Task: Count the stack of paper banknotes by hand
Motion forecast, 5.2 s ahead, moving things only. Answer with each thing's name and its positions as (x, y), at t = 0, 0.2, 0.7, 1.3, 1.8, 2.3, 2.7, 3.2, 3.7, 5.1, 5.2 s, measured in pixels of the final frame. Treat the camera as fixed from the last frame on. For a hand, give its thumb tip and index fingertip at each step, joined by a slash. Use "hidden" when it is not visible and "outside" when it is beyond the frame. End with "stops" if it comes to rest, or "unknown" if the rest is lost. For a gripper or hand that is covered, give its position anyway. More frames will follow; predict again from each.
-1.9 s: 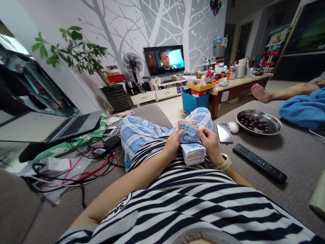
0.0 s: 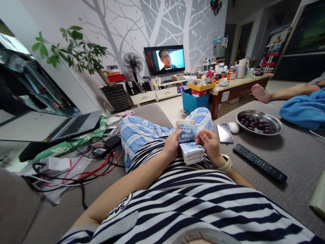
left hand: (183, 129)/(185, 130) (184, 130)/(186, 131) (183, 128)/(185, 130) (183, 129)/(186, 132) (183, 130)/(186, 132) (184, 130)/(186, 132) (184, 130)/(187, 132) (184, 130)/(187, 130) (189, 134)/(189, 132) (183, 129)/(185, 131) (183, 129)/(186, 131)

